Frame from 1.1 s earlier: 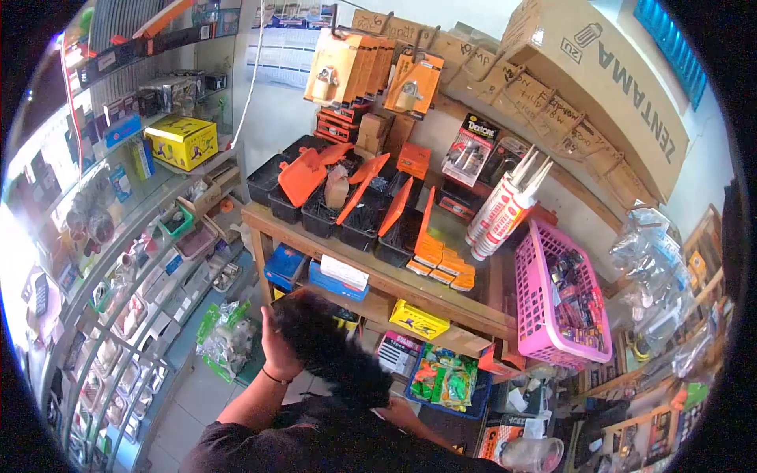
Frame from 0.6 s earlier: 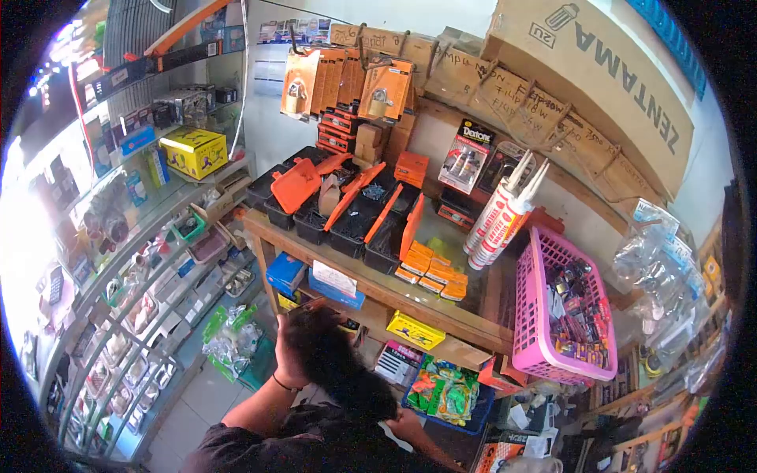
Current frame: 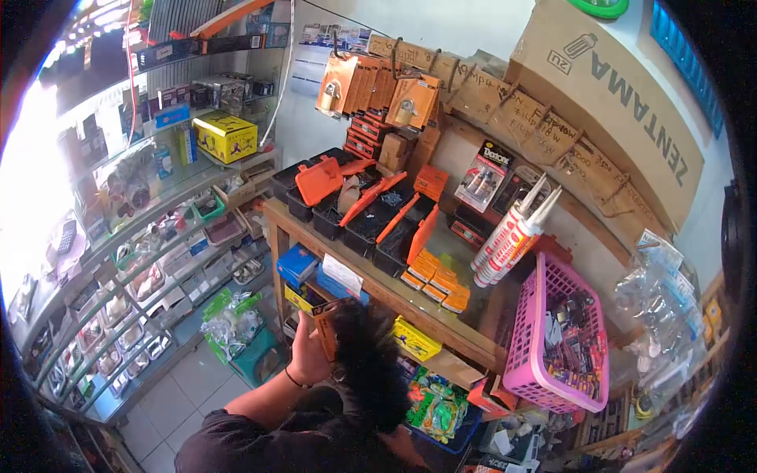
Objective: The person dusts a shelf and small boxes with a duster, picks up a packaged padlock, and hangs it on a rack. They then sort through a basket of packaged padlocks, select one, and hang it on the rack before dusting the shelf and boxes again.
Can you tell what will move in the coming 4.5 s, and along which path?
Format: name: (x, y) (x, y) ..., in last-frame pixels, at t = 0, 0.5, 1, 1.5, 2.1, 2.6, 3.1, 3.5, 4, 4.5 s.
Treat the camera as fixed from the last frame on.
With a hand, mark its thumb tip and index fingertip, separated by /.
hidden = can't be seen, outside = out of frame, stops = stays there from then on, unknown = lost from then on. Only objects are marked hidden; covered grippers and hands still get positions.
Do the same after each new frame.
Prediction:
black feather duster: (370, 364) (386, 365) (386, 362) (395, 360) (353, 383) (363, 378) (364, 370) (357, 355) (330, 354) (330, 365)
orange packaged padlock: (329, 331) (345, 337) (347, 332) (359, 329) (364, 331) (366, 327) (363, 314) (354, 292) (319, 285) (322, 287)
left hand: (296, 309)/(344, 304) (314, 312)/(364, 311) (316, 308)/(361, 304) (325, 307)/(375, 308) (330, 310)/(382, 316) (326, 316)/(375, 318) (316, 307)/(364, 311) (309, 286)/(356, 287) (282, 272)/(325, 268) (292, 266)/(340, 274)
right hand: (378, 437)/(382, 432) (387, 432)/(394, 434) (386, 430)/(401, 438) (386, 431)/(392, 431) (382, 439)/(382, 435) (383, 442)/(383, 440) (374, 431)/(379, 426) (373, 419)/(379, 422) (362, 414)/(367, 413) (358, 419)/(361, 416)

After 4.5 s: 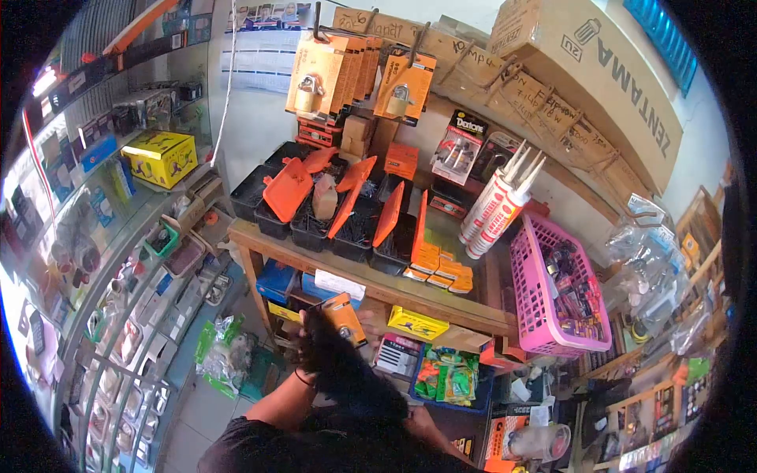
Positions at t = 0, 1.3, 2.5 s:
black feather duster: (349, 375) (367, 365) (367, 363)
orange packaged padlock: (342, 322) (371, 316) (359, 308)
left hand: (301, 309)/(356, 300) (334, 302)/(380, 304) (317, 298)/(369, 294)
right hand: (397, 418)/(397, 413) (403, 422)/(411, 420) (399, 422)/(408, 419)

